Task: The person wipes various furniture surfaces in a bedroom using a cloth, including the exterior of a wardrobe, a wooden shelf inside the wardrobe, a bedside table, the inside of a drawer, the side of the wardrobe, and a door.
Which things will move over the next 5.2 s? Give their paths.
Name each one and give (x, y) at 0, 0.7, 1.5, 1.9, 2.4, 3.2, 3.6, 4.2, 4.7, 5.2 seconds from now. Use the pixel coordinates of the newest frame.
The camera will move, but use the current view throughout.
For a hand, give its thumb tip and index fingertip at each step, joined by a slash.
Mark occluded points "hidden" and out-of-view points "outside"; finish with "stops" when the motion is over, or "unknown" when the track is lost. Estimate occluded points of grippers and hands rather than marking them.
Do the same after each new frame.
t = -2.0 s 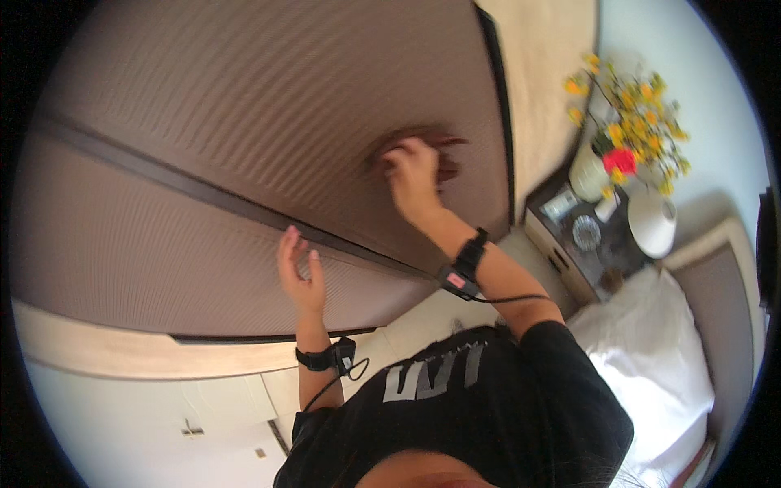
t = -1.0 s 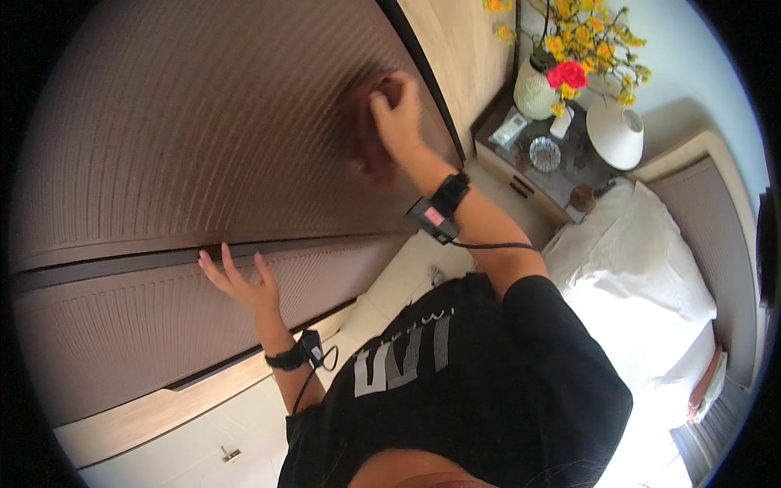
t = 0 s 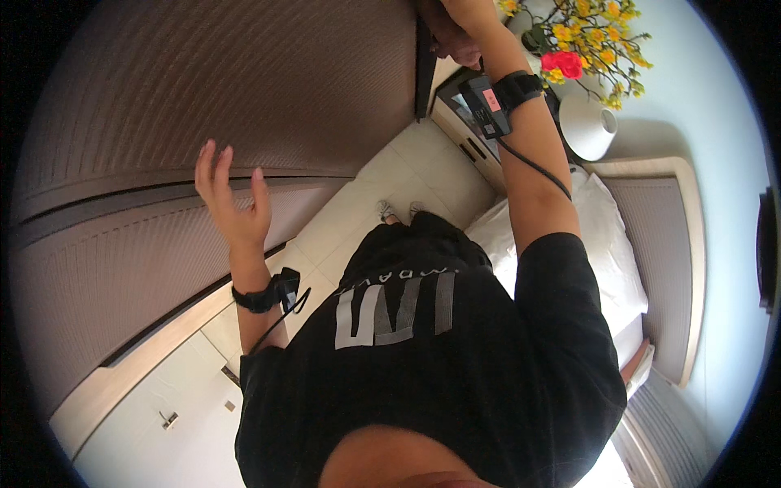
brown cloth: (449, 32) (448, 27) (450, 22) (333, 63) outside (410, 18) (410, 18) outside (441, 8) outside
left hand: (255, 162)/(231, 139) (274, 166)/(236, 156) (196, 167)/(154, 188) (183, 160)/(148, 179) (204, 177)/(159, 187) (233, 170)/(181, 174) (235, 157)/(183, 145) (249, 152)/(193, 139) (303, 98)/(268, 64) (333, 68)/(323, 37)
right hand: outside outside outside (306, 34)/(304, 5) outside outside outside outside outside outside

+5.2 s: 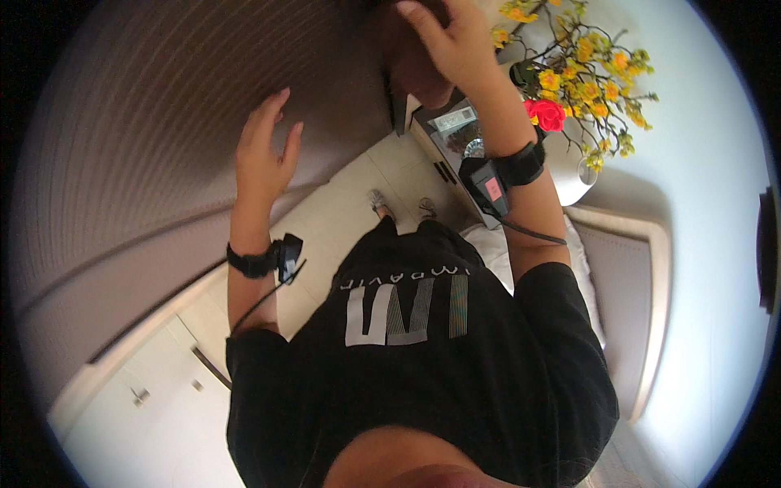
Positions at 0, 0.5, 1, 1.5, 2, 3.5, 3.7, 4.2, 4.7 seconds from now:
brown cloth: (415, 55) (444, 6) outside outside outside (418, 68) (423, 67) (380, 78) (398, 70)
left hand: (297, 119)/(288, 89) (282, 106)/(283, 77) (215, 126)/(196, 98) (194, 89)/(148, 80) (195, 82)/(158, 70) (207, 79)/(172, 62) (209, 76)/(176, 57) (210, 75)/(178, 54) (201, 90)/(169, 74)
right hand: (405, 3)/outside outside outside outside unknown

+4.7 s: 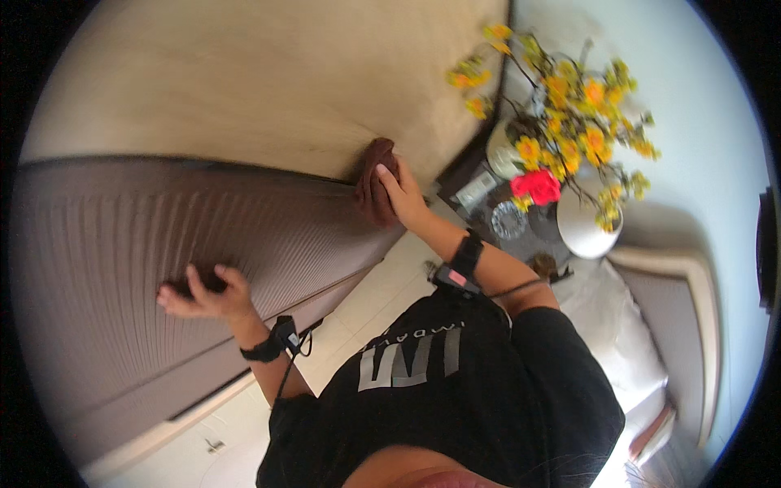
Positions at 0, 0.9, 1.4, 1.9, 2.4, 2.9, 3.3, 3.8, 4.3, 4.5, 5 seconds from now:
brown cloth: (376, 181) (288, 155) (272, 108) outside (383, 58) (382, 163) (490, 266) (545, 314) (589, 305) (600, 277) (590, 263)
left hand: (214, 263)/(187, 263) (215, 332)/(192, 340) (205, 366)/(189, 372) (208, 320)/(184, 324) (232, 273)/(208, 272) (262, 269)/(252, 259) (337, 262)/(342, 253) (463, 278)/(472, 271) (468, 286)/(472, 275) (452, 288)/(456, 276) (418, 308)/(417, 297)
right hand: (378, 165)/(379, 155) (274, 171)/(282, 122) (257, 88)/(257, 24) unknown

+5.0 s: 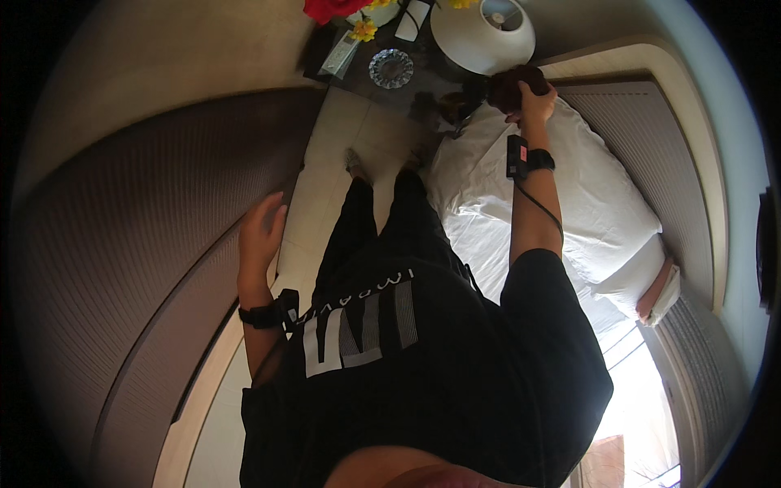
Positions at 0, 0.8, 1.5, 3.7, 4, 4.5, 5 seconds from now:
brown cloth: (515, 90) (404, 181) (422, 166) (369, 102) (434, 125) (363, 93) (454, 126)
left hand: (282, 204)/(278, 192) (256, 215)/(254, 202) (289, 192)/(290, 182) (318, 83)/(318, 72) (317, 82)/(318, 71) stops
right hand: (519, 77)/(547, 80) (411, 162)/(422, 151) (436, 162)/(436, 155) (363, 95)/(367, 92) (431, 121)/(439, 116) (351, 91)/(356, 85) (450, 118)/(454, 119)

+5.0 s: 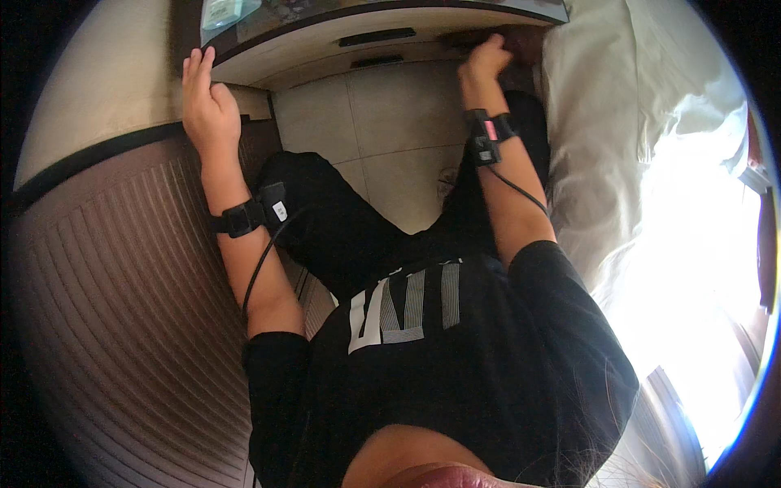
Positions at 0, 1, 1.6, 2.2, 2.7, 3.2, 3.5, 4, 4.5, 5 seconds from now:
brown cloth: (503, 44) (344, 58) (360, 45) (326, 68) (395, 70) (392, 52) (369, 57) (377, 66) (394, 133) (575, 95)
top nightstand drawer: (377, 35) (377, 35) (377, 35) (377, 35) (377, 35) (395, 33) (394, 33) (394, 42) (400, 69) (398, 68)
left hand: (214, 73)/(219, 36) (219, 70)/(225, 33) (221, 70)/(236, 28) (228, 68)/(247, 23) (219, 75)/(231, 32) (222, 73)/(234, 31) (222, 71)/(231, 32) (220, 67)/(228, 28) (235, 81)/(209, 67) (234, 85)/(222, 80)
right hand: (492, 31)/(492, 37) (372, 45)/(364, 39) (317, 44)/(321, 40) (309, 66)/(316, 61) (420, 47)/(403, 43) (407, 28)/(406, 22) (387, 33)/(384, 30) (405, 37)/(406, 35) (407, 106)/(407, 98) (585, 109)/(603, 88)

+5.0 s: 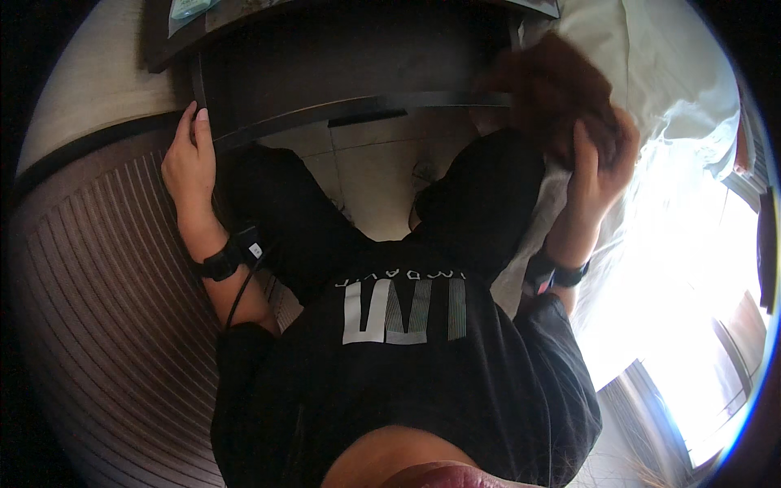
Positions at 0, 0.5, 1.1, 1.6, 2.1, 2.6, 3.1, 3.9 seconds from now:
brown cloth: (555, 98) (347, 95) (413, 90) (340, 119) (244, 134) (380, 58) (380, 58) (472, 55)
left hand: (199, 109)/(189, 102) (202, 110)/(195, 101) (195, 113)/(189, 91) (316, 107)/(314, 72) (237, 137)/(232, 118) (283, 86)/(273, 67) (215, 177)/(207, 150) (247, 79)/(234, 73)
right hand: (564, 119)/(586, 95) (317, 135)/(296, 115) (452, 108)/(432, 90) (412, 58)/(386, 47) (530, 77)/(517, 65) (471, 57)/(445, 30) (452, 60)/(430, 47) (472, 53)/(461, 27)

